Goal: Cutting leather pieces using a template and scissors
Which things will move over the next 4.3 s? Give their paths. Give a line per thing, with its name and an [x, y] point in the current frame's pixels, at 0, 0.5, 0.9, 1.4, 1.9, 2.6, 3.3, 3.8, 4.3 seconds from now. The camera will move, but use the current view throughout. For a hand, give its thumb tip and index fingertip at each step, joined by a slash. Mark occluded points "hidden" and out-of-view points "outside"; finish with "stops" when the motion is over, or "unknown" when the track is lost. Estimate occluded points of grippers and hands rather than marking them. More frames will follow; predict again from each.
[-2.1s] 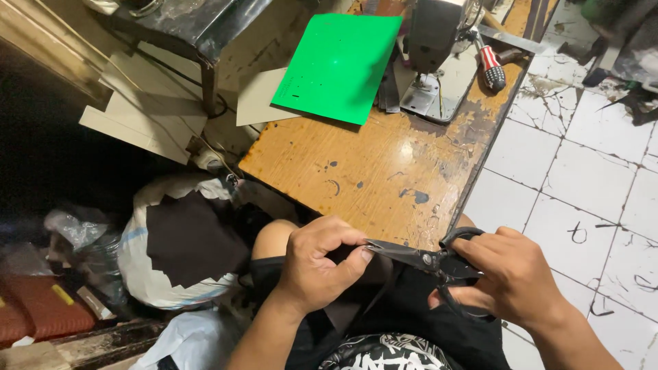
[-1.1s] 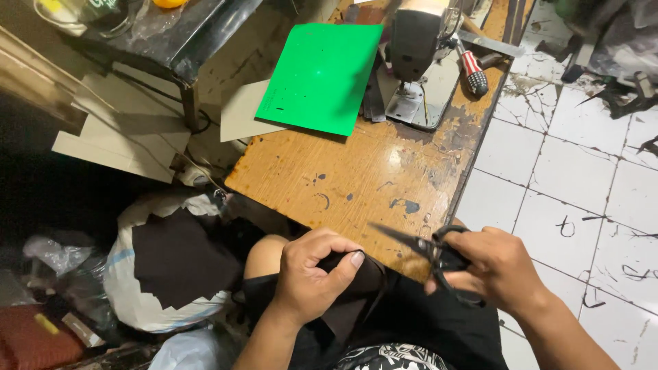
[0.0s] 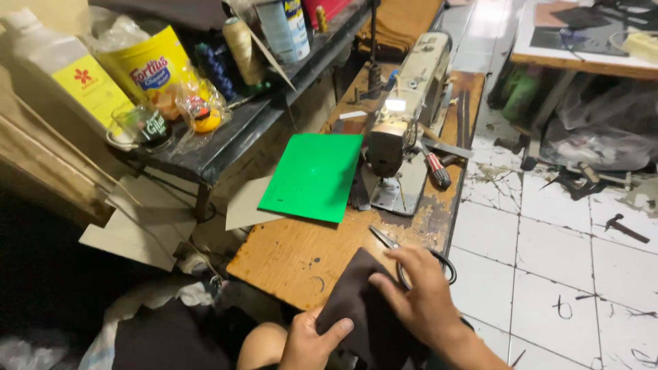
dark brown leather piece: [365, 308] [344, 313] [362, 323] [380, 292] [376, 300] [453, 337] outside hidden hidden
left hand: [348, 321]/[349, 311] [364, 319]/[355, 314] [345, 316]/[344, 305] [312, 302]/[315, 287] [314, 286]/[314, 285] [344, 287]/[345, 279] [369, 340]/[364, 290] outside/[367, 348] outside
right hand: [373, 278]/[386, 255] [364, 329]/[360, 320] [405, 287]/[401, 288] [457, 264]/[457, 265] [431, 277]/[440, 263] [571, 353]/[555, 342] outside unknown

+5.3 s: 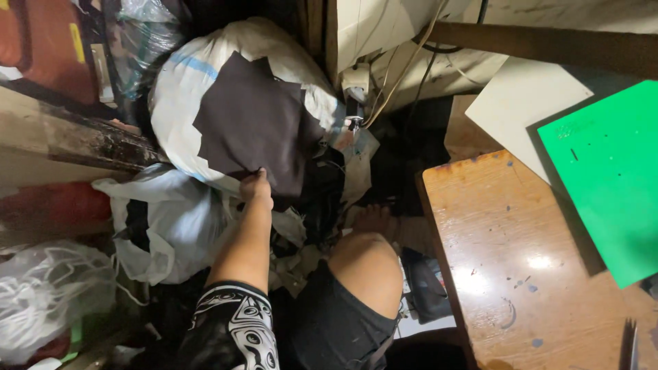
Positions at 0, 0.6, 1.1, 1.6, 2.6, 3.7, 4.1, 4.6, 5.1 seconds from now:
black-handled scissors: [628, 347] [628, 347] [628, 347] [628, 347] [628, 347] [628, 347] outside outside outside
dark brown leather piece: [255, 125] [252, 128] [342, 189] outside outside outside outside outside outside
left hand: [264, 167]/[259, 174] [247, 154]/[240, 160] [329, 174]/[315, 172] outside outside [428, 361]/[425, 332] [427, 364]/[424, 333] [420, 359]/[419, 331] outside/[422, 333]

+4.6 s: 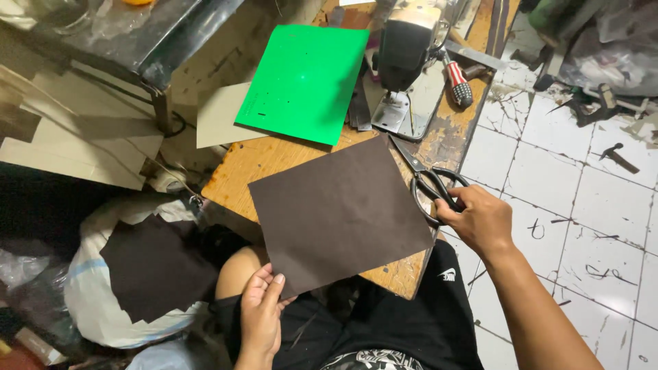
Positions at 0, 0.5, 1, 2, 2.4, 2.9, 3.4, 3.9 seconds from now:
black-handled scissors: [426, 178] [445, 132] [436, 123] stops
dark brown leather piece: [341, 214] [340, 213] [341, 216] [349, 212] [364, 221] [352, 220] [349, 203] [349, 203]
thin gold marking pen: [410, 116] [410, 116] [410, 116] [410, 116] [410, 116] [410, 116] [408, 110] [388, 136]
left hand: [278, 277]/[276, 264] [292, 281]/[280, 264] [275, 271]/[263, 252] [353, 262]/[343, 224] [353, 265]/[342, 238] [358, 254]/[346, 205] [367, 230]/[347, 187] [365, 223]/[342, 178]
right hand: [440, 201]/[452, 192] [451, 156]/[463, 154] [380, 245]/[381, 213] [401, 253]/[405, 232] [380, 255]/[391, 227] [422, 161]/[424, 154] [420, 118]/[421, 121] [366, 146]/[368, 139]

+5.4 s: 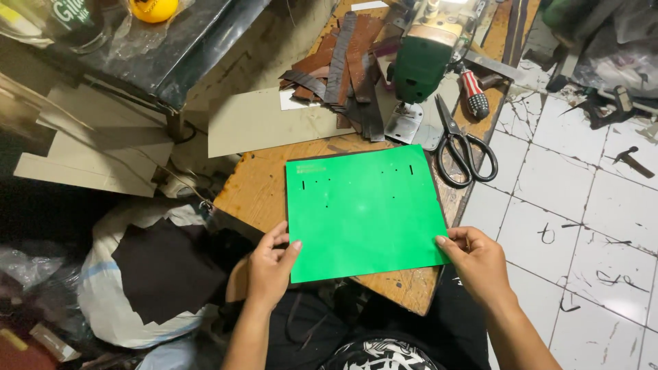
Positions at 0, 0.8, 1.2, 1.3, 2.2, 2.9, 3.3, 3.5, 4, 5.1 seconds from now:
dark brown leather piece: [368, 212] [365, 216] [362, 226] [364, 207] [360, 210] [359, 210] [357, 222] stops
green template sheet: [365, 213] [361, 217] [358, 227] [361, 209] [361, 211] [359, 211] [357, 223] stops
thin gold marking pen: [465, 243] [470, 245] [473, 245] [474, 246] [472, 249] [464, 253] [450, 232] [419, 222] [413, 222] [413, 222]
left hand: [296, 245]/[283, 224] [295, 258]/[292, 248] [287, 269]/[286, 261] unknown
right hand: [441, 238]/[445, 236] [442, 244]/[448, 240] [445, 260]/[451, 251] [445, 251]/[449, 243] [443, 250]/[451, 239] [441, 252]/[445, 243] [434, 226]/[437, 212] [412, 214]/[415, 192] stops

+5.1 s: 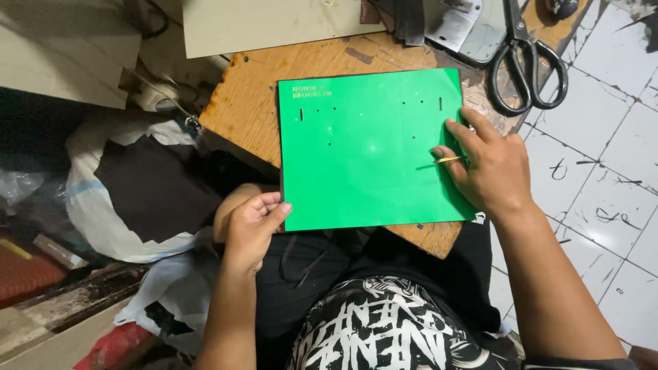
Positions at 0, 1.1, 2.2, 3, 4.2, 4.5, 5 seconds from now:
thin gold marking pen: [449, 159] [450, 163] [447, 160] [452, 160] [510, 214] [509, 213] [503, 214]
left hand: [291, 205]/[286, 196] [289, 208]/[284, 198] [385, 174]/[372, 128] [441, 132]/[456, 88] [451, 161]/[454, 93] stops
right hand: [439, 148]/[448, 124] [442, 149]/[451, 124] [440, 148]/[448, 123] [446, 144]/[454, 118] [467, 212]/[468, 219] [464, 212]/[468, 219] [461, 216]/[465, 222]

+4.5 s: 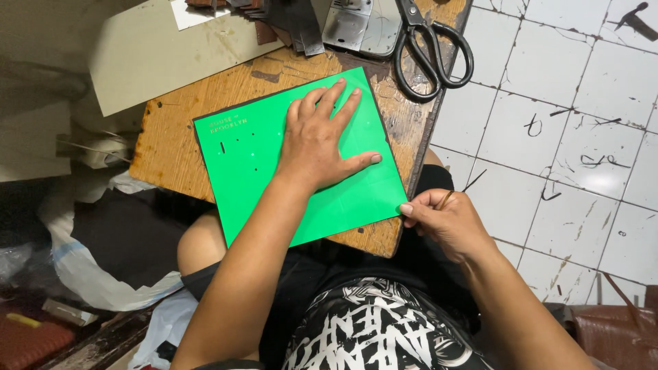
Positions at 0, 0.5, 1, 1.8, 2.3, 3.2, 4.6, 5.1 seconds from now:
thin gold marking pen: [444, 199] [441, 201] [447, 167] [391, 131] [362, 128] [361, 121] [405, 120] [436, 199]
left hand: [375, 160]/[358, 95] [375, 161]/[359, 95] [373, 163]/[356, 96] [371, 157]/[358, 97] [367, 156]/[349, 94] [236, 229]/[239, 236] [236, 210]/[239, 216] [235, 210]/[236, 217]
right hand: [402, 207]/[409, 213] [402, 210]/[408, 215] [417, 179]/[422, 172] [402, 122]/[393, 128] [370, 136]/[362, 115] [355, 138]/[361, 113] [398, 131]/[398, 115] [408, 202]/[415, 214]

